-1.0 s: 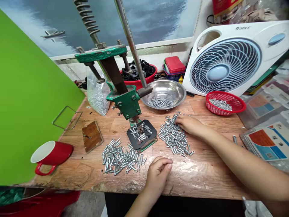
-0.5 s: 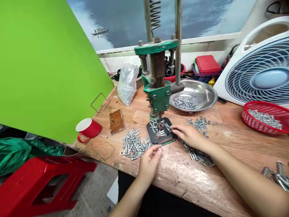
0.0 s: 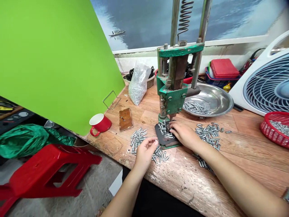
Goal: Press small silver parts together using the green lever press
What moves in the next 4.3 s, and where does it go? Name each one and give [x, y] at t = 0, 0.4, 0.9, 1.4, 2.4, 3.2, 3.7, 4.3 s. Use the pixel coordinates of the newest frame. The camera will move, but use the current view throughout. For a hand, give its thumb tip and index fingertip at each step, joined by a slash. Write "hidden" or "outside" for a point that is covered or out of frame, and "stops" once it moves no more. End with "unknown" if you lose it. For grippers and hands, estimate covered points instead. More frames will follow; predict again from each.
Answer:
small silver sleeve: hidden hidden hidden hidden [188, 131] [171, 124] stops
left hand: [158, 142]/[157, 139] [160, 137]/[160, 135] [170, 126]/[172, 125] stops
right hand: [171, 131]/[170, 129] [172, 130]/[167, 123] [172, 129]/[169, 120] [197, 118]/[195, 110] [189, 132]/[190, 131] [172, 124]/[172, 122] [171, 124]/[172, 124] [171, 124]/[170, 123]

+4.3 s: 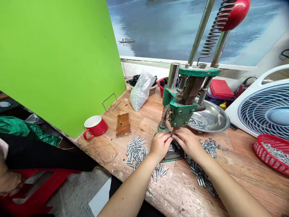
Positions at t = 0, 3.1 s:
steel press lever with red knob: [219, 51] [248, 47]
left hand: [173, 138]/[174, 136] [164, 130]/[165, 129]
right hand: [174, 136]/[172, 135] outside/[255, 28]

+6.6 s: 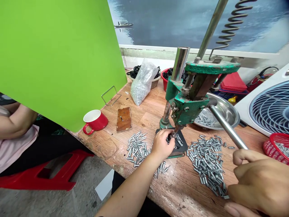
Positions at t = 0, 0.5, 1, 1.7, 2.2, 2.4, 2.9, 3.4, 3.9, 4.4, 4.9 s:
small silver sleeve: hidden hidden hidden hidden [176, 133] [180, 136] [186, 149] [199, 153] hidden hidden hidden
left hand: [173, 138]/[175, 132] [172, 139]/[173, 131] [173, 133]/[173, 131] [174, 140]/[175, 134] [174, 141]/[175, 134] [174, 141]/[176, 134] [184, 154]/[185, 155] [185, 171]/[186, 170] [183, 175]/[185, 173] [181, 174]/[185, 169] [171, 146]/[171, 143]

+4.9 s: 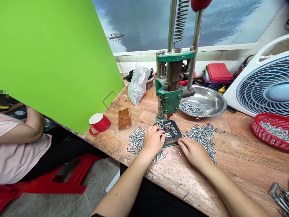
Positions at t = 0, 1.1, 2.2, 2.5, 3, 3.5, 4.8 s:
left hand: [165, 134]/[165, 133] [171, 145]/[174, 142] [168, 124]/[168, 123] [168, 125]/[169, 123] [168, 126]/[170, 124] [169, 132]/[168, 123] [169, 126]/[170, 126]
right hand: [180, 143]/[178, 142] [174, 142]/[170, 140] [168, 129]/[165, 123] [169, 129]/[166, 122] [217, 77]/[217, 67] outside/[190, 3] unknown

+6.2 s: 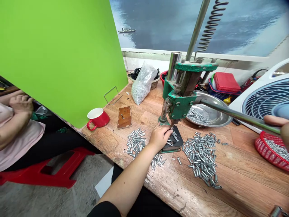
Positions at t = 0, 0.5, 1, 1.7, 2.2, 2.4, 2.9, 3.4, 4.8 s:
steel press lever with red knob: hidden hidden hidden [191, 125] [197, 131] [202, 136] [269, 104] [220, 47] [220, 47]
left hand: [172, 131]/[173, 130] [172, 131]/[173, 130] [173, 134]/[172, 128] [174, 135]/[171, 128] [173, 134]/[171, 129] [172, 134]/[171, 129] [168, 137]/[171, 128] [168, 136]/[171, 129] [150, 138]/[152, 136]

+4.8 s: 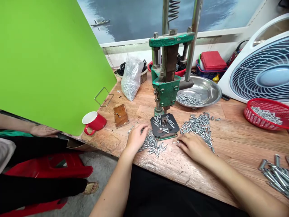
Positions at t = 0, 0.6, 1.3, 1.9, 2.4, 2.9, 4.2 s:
thin silver pin: hidden [164, 149] [153, 130] [156, 127] [159, 134] hidden [163, 115]
left hand: [147, 129]/[149, 127] [165, 150]/[165, 149] [155, 133]/[156, 128] [155, 126]/[157, 124] [160, 130]/[162, 129] [162, 138]/[165, 135] [164, 116]/[166, 113]
right hand: [179, 144]/[178, 141] [166, 126]/[165, 124] [166, 123]/[161, 116] [166, 122]/[163, 115] [171, 126]/[171, 126] [169, 132]/[169, 131] [165, 123]/[164, 114]

